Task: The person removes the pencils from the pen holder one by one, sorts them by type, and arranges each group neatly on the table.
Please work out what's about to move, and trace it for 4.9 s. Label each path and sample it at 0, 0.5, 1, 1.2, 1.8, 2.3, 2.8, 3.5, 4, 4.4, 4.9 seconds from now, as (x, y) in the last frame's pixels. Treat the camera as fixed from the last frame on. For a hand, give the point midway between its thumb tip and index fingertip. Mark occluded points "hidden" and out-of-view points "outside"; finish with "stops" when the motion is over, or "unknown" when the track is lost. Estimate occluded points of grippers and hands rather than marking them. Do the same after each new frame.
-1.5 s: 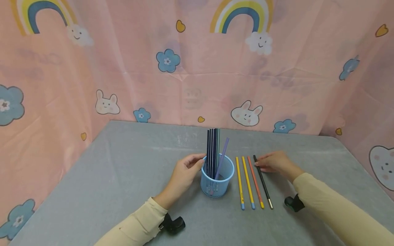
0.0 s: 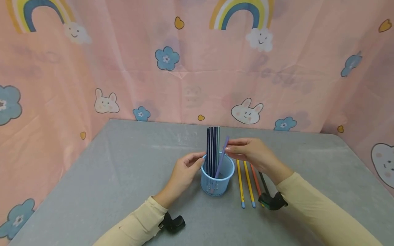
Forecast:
purple pencil: (222, 157) (222, 157) (225, 154) (228, 151) (238, 143) (253, 138) (268, 148) (281, 164) (278, 172) (276, 174) (274, 180)
right hand: (230, 146) (230, 144) (234, 137) (237, 133) (250, 122) (265, 117) (279, 124) (283, 139) (277, 147) (273, 151) (270, 159)

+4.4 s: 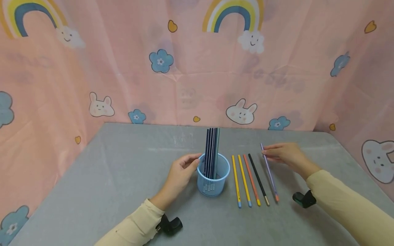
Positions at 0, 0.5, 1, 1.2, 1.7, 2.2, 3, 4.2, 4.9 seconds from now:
purple pencil: (270, 173) (268, 178) (266, 179) (258, 159) stops
left hand: (207, 157) (207, 157) (207, 158) (207, 158) (207, 158) (207, 158) (207, 157) (214, 142) (209, 136)
right hand: (267, 150) (264, 158) (263, 157) (260, 149) (240, 151) (232, 156) (230, 160) stops

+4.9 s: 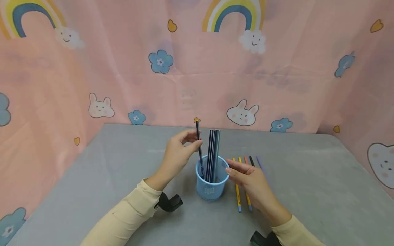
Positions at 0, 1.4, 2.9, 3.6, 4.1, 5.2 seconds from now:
dark striped pencil: (200, 151) (183, 167) (183, 174) (184, 173) (185, 176) (185, 176)
left hand: (208, 138) (190, 145) (192, 158) (193, 158) (195, 152) (214, 141)

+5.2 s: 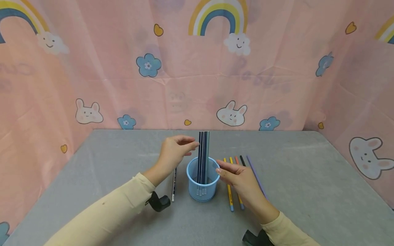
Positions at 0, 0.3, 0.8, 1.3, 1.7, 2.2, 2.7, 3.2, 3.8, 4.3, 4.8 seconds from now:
dark striped pencil: (199, 158) (199, 158) (199, 158) (199, 157) (197, 155) (191, 147) (172, 141) (161, 154) (164, 171) (165, 177) (162, 179)
left hand: (203, 142) (206, 141) (207, 142) (207, 144) (204, 141) (196, 128) (179, 121) (169, 125) (176, 141) (177, 149) (175, 154)

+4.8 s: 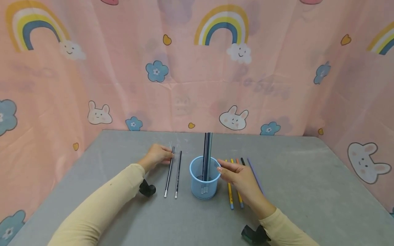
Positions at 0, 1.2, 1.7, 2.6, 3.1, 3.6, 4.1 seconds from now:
dark striped pencil: (204, 157) (204, 157) (204, 157) (205, 157) (202, 155) (199, 149) (190, 141)
left hand: (179, 154) (187, 144) (201, 141) (212, 145) (210, 141) (201, 129) (191, 122)

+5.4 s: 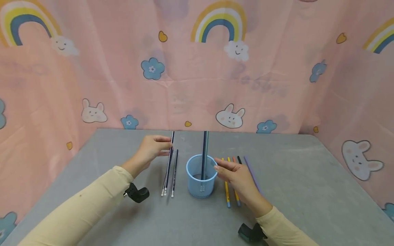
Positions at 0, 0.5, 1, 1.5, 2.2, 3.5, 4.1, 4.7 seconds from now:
dark striped pencil: (169, 163) (167, 165) (163, 167) (161, 170) (161, 171) (169, 157) stops
left hand: (178, 143) (177, 146) (174, 149) (171, 153) (170, 155) (202, 142) (211, 142) (212, 141)

